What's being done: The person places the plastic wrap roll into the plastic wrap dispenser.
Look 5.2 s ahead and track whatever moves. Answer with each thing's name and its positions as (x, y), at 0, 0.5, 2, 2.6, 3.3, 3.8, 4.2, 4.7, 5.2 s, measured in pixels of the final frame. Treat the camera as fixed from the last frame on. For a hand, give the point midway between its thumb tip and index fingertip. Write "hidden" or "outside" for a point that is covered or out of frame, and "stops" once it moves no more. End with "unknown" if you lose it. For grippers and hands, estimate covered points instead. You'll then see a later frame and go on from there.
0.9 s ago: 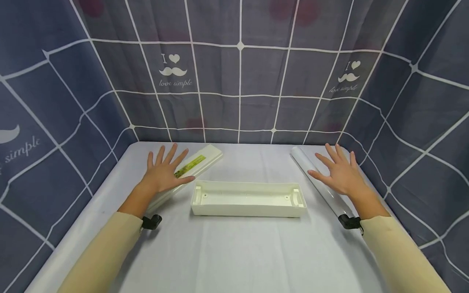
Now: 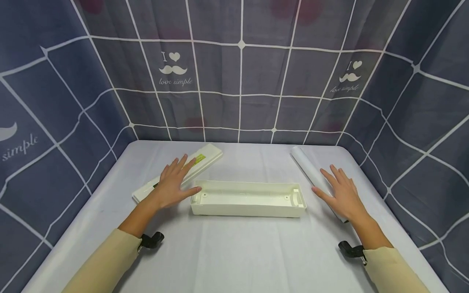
plastic wrap roll: (320, 182) (320, 182) (320, 182) (320, 182) (319, 182) (319, 182) (317, 182) (312, 179) (307, 176)
left hand: (195, 174) (199, 182) (198, 195) stops
right hand: (319, 180) (323, 186) (334, 200) (333, 200) (331, 197) (331, 197) (331, 196) (326, 193) (323, 190)

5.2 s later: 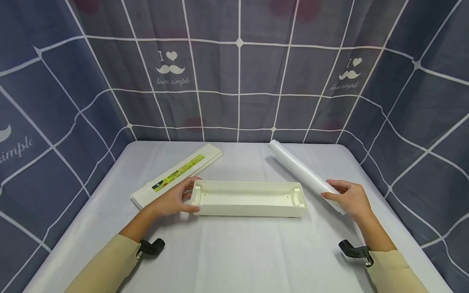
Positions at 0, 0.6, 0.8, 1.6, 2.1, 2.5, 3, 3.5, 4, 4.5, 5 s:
plastic wrap roll: (307, 176) (295, 172) (289, 171) (272, 172) (264, 176) (259, 180) (256, 185) (251, 189) (249, 191) stops
right hand: (324, 189) (316, 186) (312, 186) (299, 186) (294, 188) (290, 189) (286, 190) (282, 192) (278, 193) stops

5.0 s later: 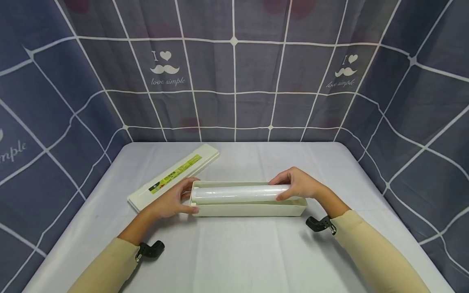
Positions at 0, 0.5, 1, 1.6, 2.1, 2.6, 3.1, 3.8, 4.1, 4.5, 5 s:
left hand: (197, 197) (197, 198) (197, 198) (197, 198) (197, 198) (197, 198) (197, 198) (196, 197) (195, 196) (187, 198) (174, 199)
right hand: (272, 195) (272, 196) (272, 196) (272, 197) (272, 199) (273, 197) (282, 192) (294, 189) (296, 191) (296, 193) (296, 195)

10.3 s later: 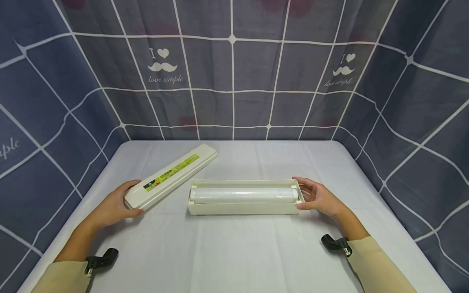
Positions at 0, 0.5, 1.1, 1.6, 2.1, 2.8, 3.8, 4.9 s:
white dispenser lid with green label: (172, 174) (175, 173) (179, 169) (182, 164) (186, 159) (197, 161) (212, 162) (230, 169)
left hand: (138, 198) (141, 196) (143, 190) (144, 184) (147, 180) (156, 178) (167, 176) (184, 177)
right hand: (295, 195) (295, 195) (295, 195) (295, 195) (295, 195) (296, 194) (296, 193) (284, 165)

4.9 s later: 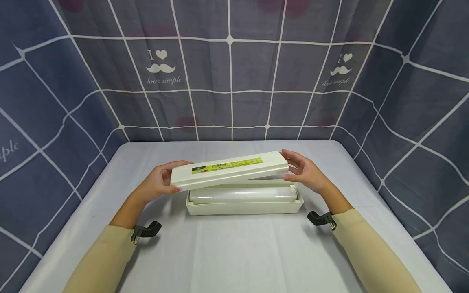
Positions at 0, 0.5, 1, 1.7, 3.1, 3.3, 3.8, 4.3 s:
white dispenser lid with green label: (229, 169) (233, 172) (236, 174) (239, 176) (245, 185) stops
left hand: (183, 178) (186, 179) (189, 180) (191, 179) (195, 187) (195, 188) (194, 190) (195, 192)
right hand: (283, 164) (279, 166) (282, 172) (288, 175) (293, 186) (293, 187) stops

